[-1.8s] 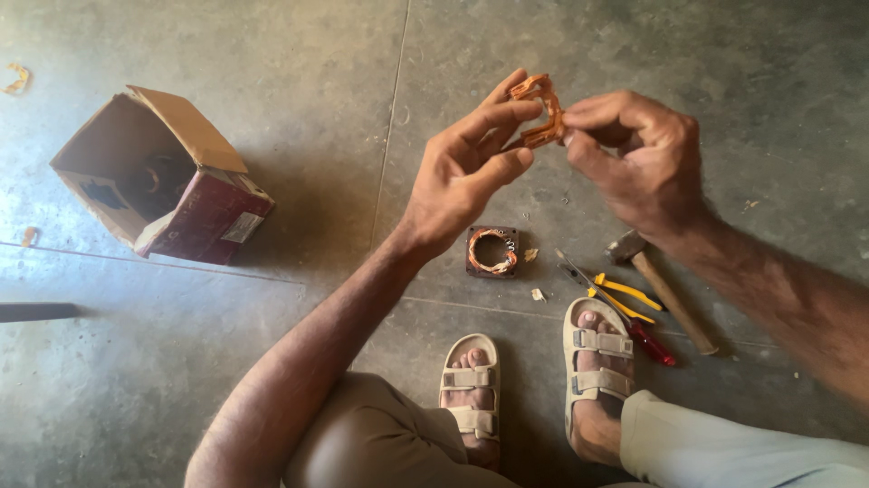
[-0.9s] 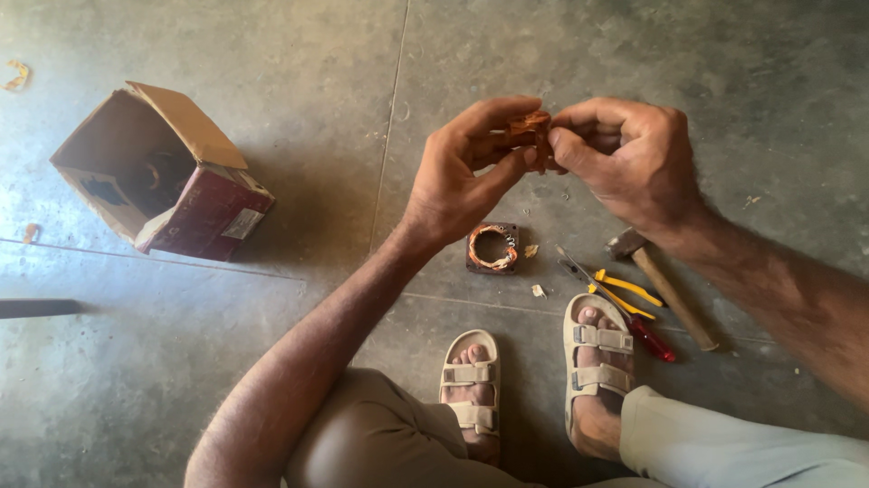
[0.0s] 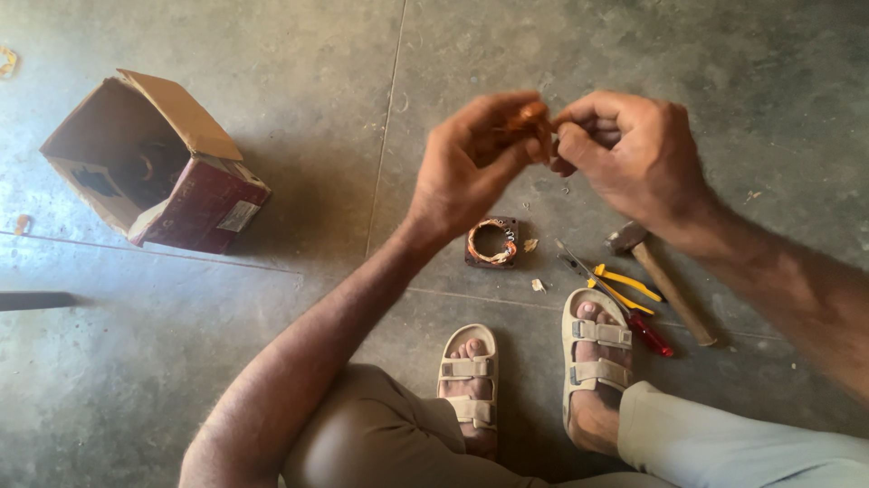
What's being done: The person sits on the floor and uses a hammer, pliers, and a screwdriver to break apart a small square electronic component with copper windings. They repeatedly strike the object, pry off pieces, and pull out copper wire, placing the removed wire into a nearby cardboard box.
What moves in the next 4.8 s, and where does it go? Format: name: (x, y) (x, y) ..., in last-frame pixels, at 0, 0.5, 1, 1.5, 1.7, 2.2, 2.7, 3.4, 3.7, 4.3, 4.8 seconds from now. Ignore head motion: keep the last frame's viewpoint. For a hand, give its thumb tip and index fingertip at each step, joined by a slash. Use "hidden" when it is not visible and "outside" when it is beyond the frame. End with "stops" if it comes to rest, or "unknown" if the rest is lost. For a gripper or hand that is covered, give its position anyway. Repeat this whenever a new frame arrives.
U-shaped copper wire bundle: (530, 123) (517, 112) (527, 124) (535, 130) (535, 127) (526, 115) (545, 137) (521, 125) (523, 140) (527, 141) (541, 142)
left hand: (535, 144)/(535, 91) (523, 131)/(521, 86) (528, 139)/(533, 99) (533, 139)/(536, 115) (534, 138)/(537, 113) (528, 132)/(527, 102) (535, 150)/(545, 122) (536, 147)/(531, 98) (532, 155)/(539, 117) (535, 153)/(538, 126) (527, 144)/(523, 89)
right hand: (559, 136)/(557, 130) (550, 147)/(546, 139) (547, 146)/(543, 142) (548, 149)/(544, 156) (546, 148)/(545, 158) (548, 139)/(539, 145) (545, 154)/(542, 165) (550, 150)/(550, 152) (550, 161)/(552, 159) (544, 160)/(551, 156) (568, 119)/(561, 96)

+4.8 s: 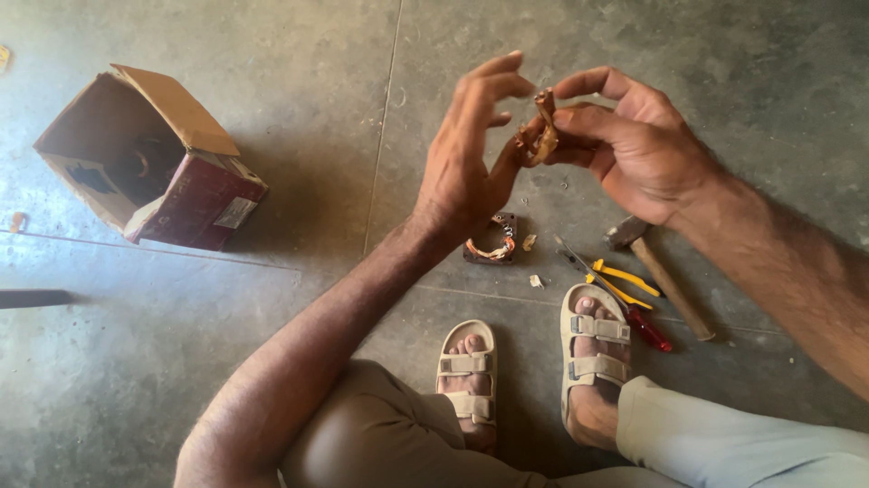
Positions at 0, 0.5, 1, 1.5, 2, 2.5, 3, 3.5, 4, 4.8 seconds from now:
U-shaped copper wire bundle: (542, 136) (540, 117) (534, 125) (550, 120) (568, 115) (537, 130) (541, 136) (541, 136) (529, 145) (540, 154)
left hand: (528, 138)/(525, 82) (535, 136)/(535, 102) (534, 124)/(525, 114) (546, 151)/(542, 132) (530, 152)/(527, 132) (533, 159)/(526, 107) (536, 148)/(537, 127) (534, 142)/(535, 117) (526, 148)/(523, 123) (533, 143)/(538, 128)
right hand: (569, 112)/(562, 89) (566, 113)/(564, 97) (559, 120)/(538, 111) (568, 100)/(548, 117) (582, 102)/(566, 115) (570, 109)/(557, 115) (568, 113)/(563, 133) (566, 115)/(561, 131) (551, 134)/(542, 132) (555, 126)/(545, 149)

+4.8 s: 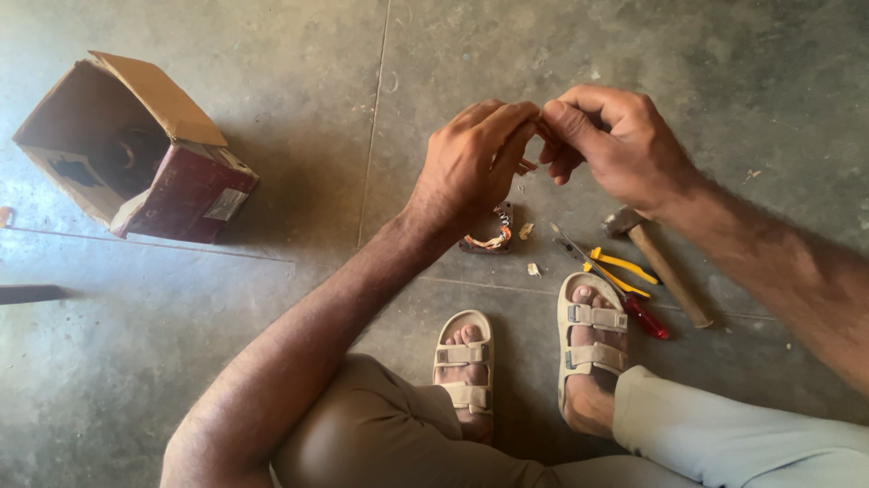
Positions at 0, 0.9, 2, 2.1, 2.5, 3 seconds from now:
U-shaped copper wire bundle: (536, 141) (538, 167) (540, 146) (536, 153) (538, 159) (554, 152)
left hand: (529, 129)/(535, 114) (539, 175)/(544, 140) (541, 122)/(538, 119) (540, 128)/(533, 121) (540, 125)/(527, 127) (549, 113)/(526, 104)
right hand: (552, 112)/(542, 135) (554, 123)/(547, 131) (561, 100)/(559, 128) stops

